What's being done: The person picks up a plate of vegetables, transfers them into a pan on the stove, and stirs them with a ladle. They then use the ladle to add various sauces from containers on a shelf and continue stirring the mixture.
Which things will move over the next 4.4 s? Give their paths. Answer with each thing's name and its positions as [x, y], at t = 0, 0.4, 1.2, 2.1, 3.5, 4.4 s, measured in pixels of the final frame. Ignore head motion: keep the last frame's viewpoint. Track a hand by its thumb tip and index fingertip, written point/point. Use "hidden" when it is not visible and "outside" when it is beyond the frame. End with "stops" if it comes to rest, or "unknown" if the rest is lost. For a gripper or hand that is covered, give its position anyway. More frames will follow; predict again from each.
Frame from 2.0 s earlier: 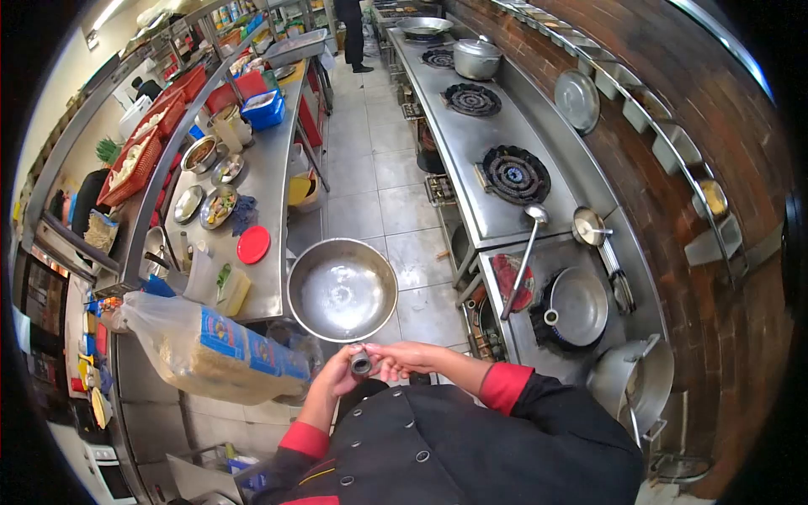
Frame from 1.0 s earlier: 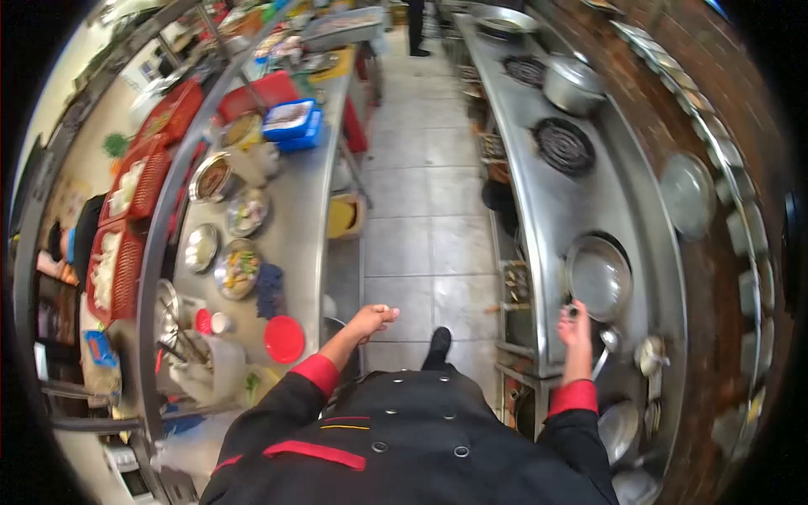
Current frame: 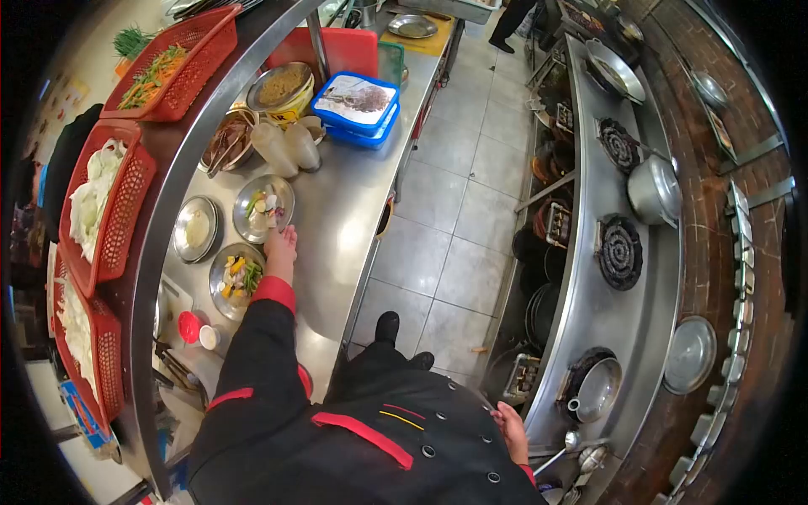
round steel plate: [264, 208] [333, 230] [580, 481] outside outside hidden
scallion pieces and pale vegetable chunks: [264, 207] [335, 229] [568, 466] [535, 501] stops
left hand: [274, 219]/[281, 223] [329, 263]/[330, 260] [464, 385]/[460, 379] [448, 388]/[446, 384] outside [422, 261]/[427, 234]
right hand: [503, 403]/[500, 401] [492, 382]/[493, 376] [556, 487]/[554, 482] outside [507, 377]/[511, 366] [488, 411]/[485, 412]

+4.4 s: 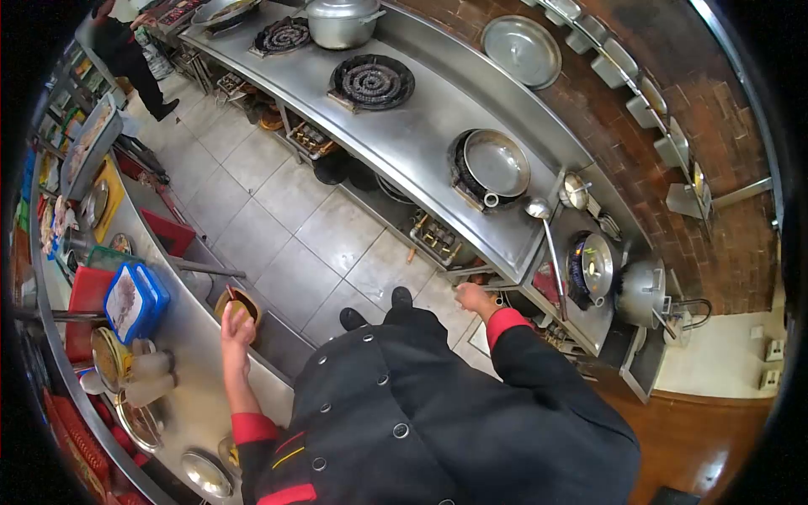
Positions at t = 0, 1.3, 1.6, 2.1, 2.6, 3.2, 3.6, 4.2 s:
left hand: [248, 320]/[231, 301] [351, 399]/[344, 396] [359, 398]/[352, 396] [359, 397]/[354, 396] [358, 399]/[357, 398] [347, 379]/[358, 374] [319, 395]/[313, 395] [374, 392]/[385, 395]
right hand: [455, 289]/[455, 291] [426, 231]/[428, 232] [422, 233]/[426, 235] [439, 247]/[446, 245] [431, 248]/[434, 257] [464, 276]/[458, 271] [452, 280]/[445, 276] [463, 272]/[452, 272]

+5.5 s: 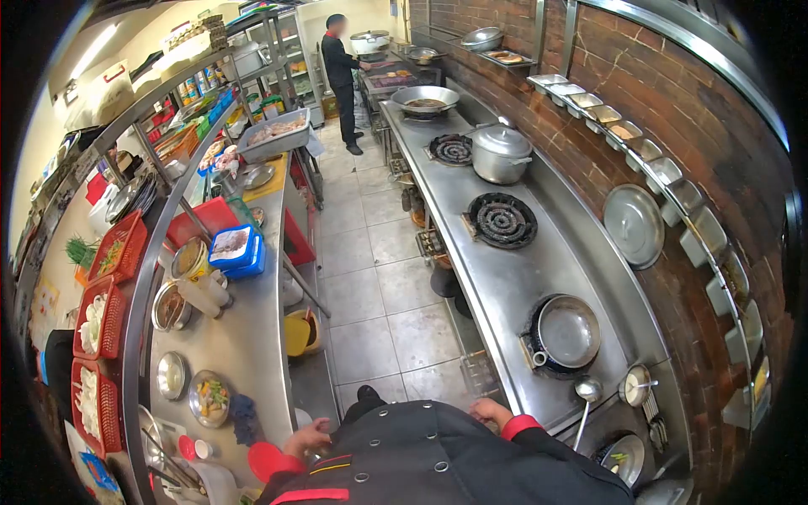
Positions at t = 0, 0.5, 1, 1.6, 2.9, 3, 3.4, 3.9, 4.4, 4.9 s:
long steel ladle: [582, 423] [582, 423] [582, 423] [582, 423] [582, 423] [582, 423] [582, 423] [594, 427] [596, 429] [560, 428]
left hand: [330, 432]/[330, 419] [338, 435]/[336, 429] [330, 441]/[328, 445] [346, 486]/[351, 486] [346, 445]/[351, 420] [355, 439]/[367, 417] [392, 392]/[392, 383] [367, 390]/[369, 386] [390, 360]/[384, 364] [353, 344]/[357, 340]
right hand: [469, 408]/[466, 406] [474, 405]/[471, 410] [462, 418]/[458, 417] [449, 390]/[448, 391] [470, 411]/[469, 417] [475, 414]/[473, 419] [507, 442]/[507, 441] [554, 492]/[562, 492] [539, 478]/[541, 478] [520, 469]/[516, 480]

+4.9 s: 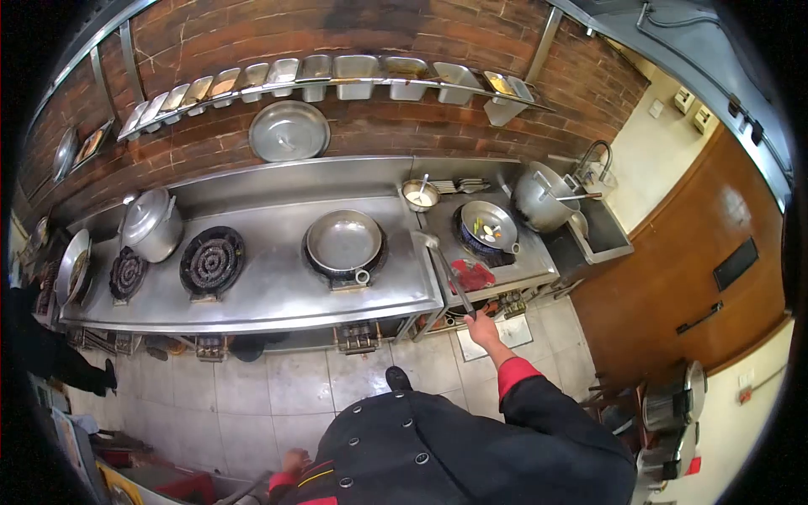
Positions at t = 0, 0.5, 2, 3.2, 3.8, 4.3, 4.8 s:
long steel ladle: [449, 273] [534, 145] [547, 88] [452, 205] [415, 236] [572, 133] [552, 106]
left hand: [311, 455]/[306, 451] [301, 444]/[298, 442] [344, 417]/[338, 418] [336, 430]/[337, 431] [364, 464]/[362, 464] [355, 415]/[354, 418] [356, 392]/[354, 396]
right hand: [467, 312]/[476, 316] [527, 213]/[530, 194] [553, 100]/[544, 92] [456, 263]/[446, 245] [417, 285]/[411, 265] [535, 208]/[525, 188] [522, 128]/[528, 117]

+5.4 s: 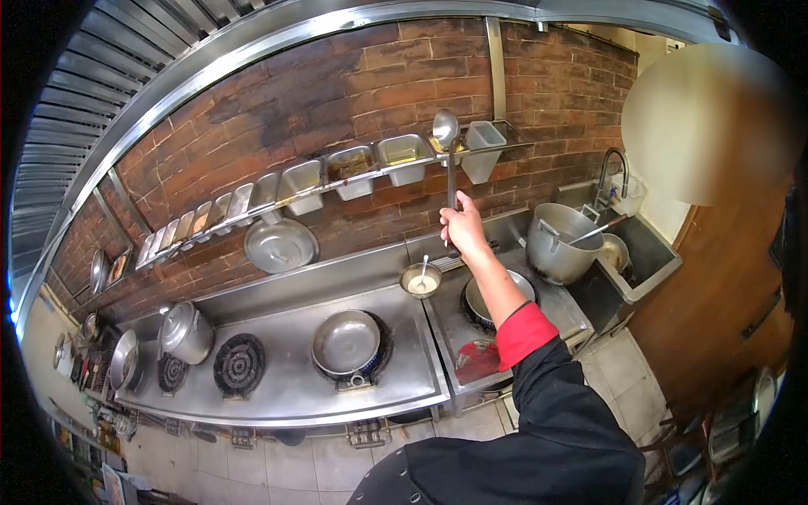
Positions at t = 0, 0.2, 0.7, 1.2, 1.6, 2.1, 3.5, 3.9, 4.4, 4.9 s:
round steel plate: hidden hidden hidden hidden hidden hidden hidden outside [252, 502] [286, 356]
long steel ladle: [451, 177] [452, 176] [451, 171] [366, 327] [365, 359] [361, 375] [347, 386] [356, 366] [369, 358] [333, 355]
mixed yellow and green chopped vegetables: hidden hidden hidden hidden hidden hidden hidden outside [256, 501] [298, 363]
left hand: [359, 484]/[360, 488] [359, 484]/[360, 488] [363, 501]/outside outside outside outside outside outside outside [281, 382]/[275, 382]
right hand: [443, 209]/[457, 191] [446, 209]/[460, 191] [484, 217]/[478, 195] [431, 352]/[416, 335] [402, 384]/[391, 366] [401, 392]/[388, 377] [356, 389]/[361, 384] [372, 385]/[370, 368] [404, 384]/[395, 368] [380, 388]/[374, 369]

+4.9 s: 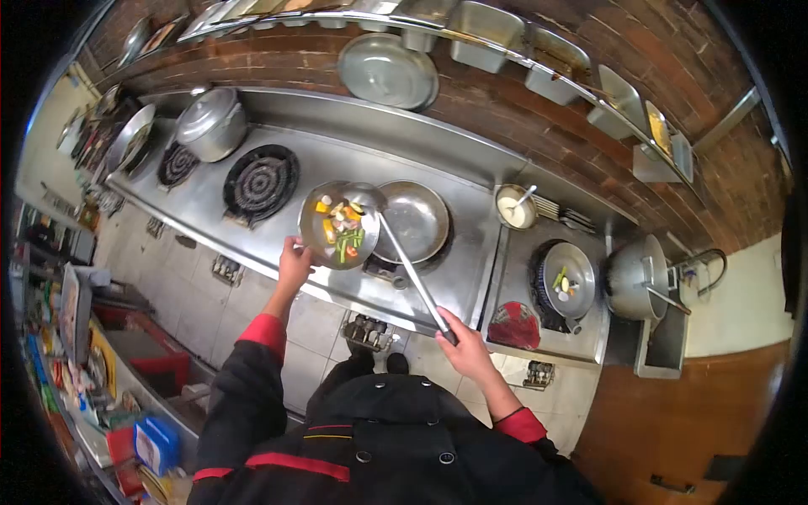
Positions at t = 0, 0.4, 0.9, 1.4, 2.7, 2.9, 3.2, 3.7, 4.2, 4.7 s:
round steel plate: [338, 225] [377, 176] [347, 170] [241, 316] hidden hidden hidden hidden hidden hidden
long steel ladle: [404, 261] [419, 270] [431, 270] [448, 256] [414, 266] [415, 267] [406, 275] [401, 277] [437, 270] [430, 272]
mixed yellow and green chopped vegetables: [341, 227] [403, 215] [397, 215] [409, 228] [377, 254] [376, 252] [365, 258] [360, 259] [383, 256] [390, 260]
left hand: [310, 246]/[302, 242] [350, 197]/[344, 190] [323, 198]/[313, 194] [242, 344]/[235, 346] unknown
right hand: [441, 336]/[444, 307] [443, 344]/[445, 317] [448, 345]/[456, 320] [459, 306]/[464, 281] [429, 298]/[429, 270] [424, 293]/[426, 264] [417, 303]/[418, 278] [418, 315]/[420, 286] [444, 305]/[453, 279] [462, 303]/[455, 278]

